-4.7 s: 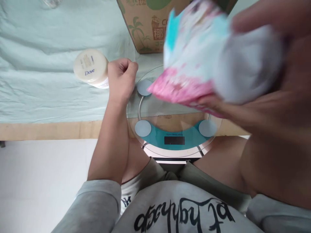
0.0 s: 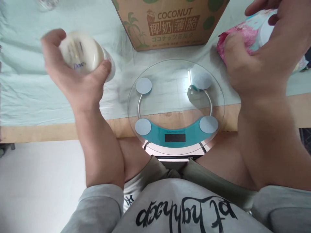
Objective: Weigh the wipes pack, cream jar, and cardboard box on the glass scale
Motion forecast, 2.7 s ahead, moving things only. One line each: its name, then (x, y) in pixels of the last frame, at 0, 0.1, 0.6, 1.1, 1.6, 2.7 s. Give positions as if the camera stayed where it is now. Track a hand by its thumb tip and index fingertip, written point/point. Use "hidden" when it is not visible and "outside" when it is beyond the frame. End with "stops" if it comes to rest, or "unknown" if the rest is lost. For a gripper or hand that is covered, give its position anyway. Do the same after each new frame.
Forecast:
Dove cream jar: (99, 46) (101, 40) (197, 97) (189, 102) (184, 100) (184, 100)
right hand: (231, 39)/(237, 20) (228, 38)/(234, 22) (222, 43)/(224, 31) (217, 45)/(222, 37) (214, 52)/(220, 59) (211, 58)/(226, 69)

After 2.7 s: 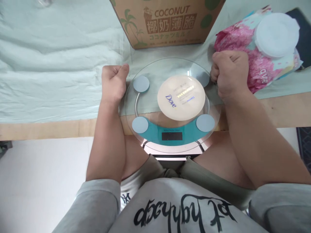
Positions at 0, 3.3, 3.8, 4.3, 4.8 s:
pink and blue wipes pack: (259, 49) hidden hidden hidden (175, 106)
left hand: (134, 61)/(116, 78) (137, 76)/(130, 88) (138, 74)/(129, 87) (140, 79)/(125, 88) (134, 71)/(129, 88)

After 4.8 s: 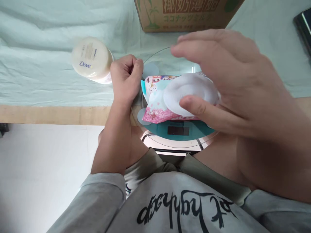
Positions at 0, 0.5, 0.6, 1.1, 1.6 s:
left hand: (143, 56)/(135, 75) (138, 58)/(133, 75) (139, 58)/(128, 76) (141, 65)/(119, 77) (141, 64)/(121, 78)
right hand: (177, 106)/(160, 62) (257, 31)/(232, 49) (295, 28)/(284, 52) (242, 56)/(248, 71) (228, 49)/(228, 58)

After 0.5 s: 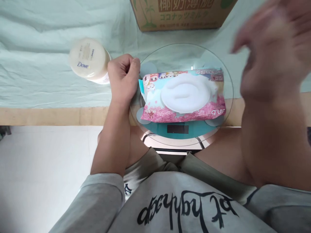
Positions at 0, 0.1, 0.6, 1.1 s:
left hand: (136, 57)/(131, 75) (137, 58)/(127, 76) (139, 64)/(118, 77) (139, 63)/(119, 78)
right hand: (254, 25)/(229, 45) (294, 22)/(282, 46) (240, 53)/(246, 68) (223, 44)/(224, 54)

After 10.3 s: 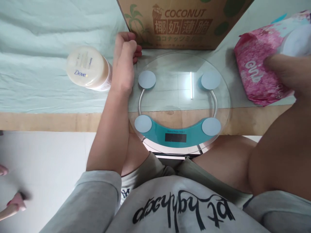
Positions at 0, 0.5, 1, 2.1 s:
left hand: (139, 41)/(134, 39) (137, 39)/(134, 39) (136, 39)/(133, 40) (131, 43)/(137, 42)

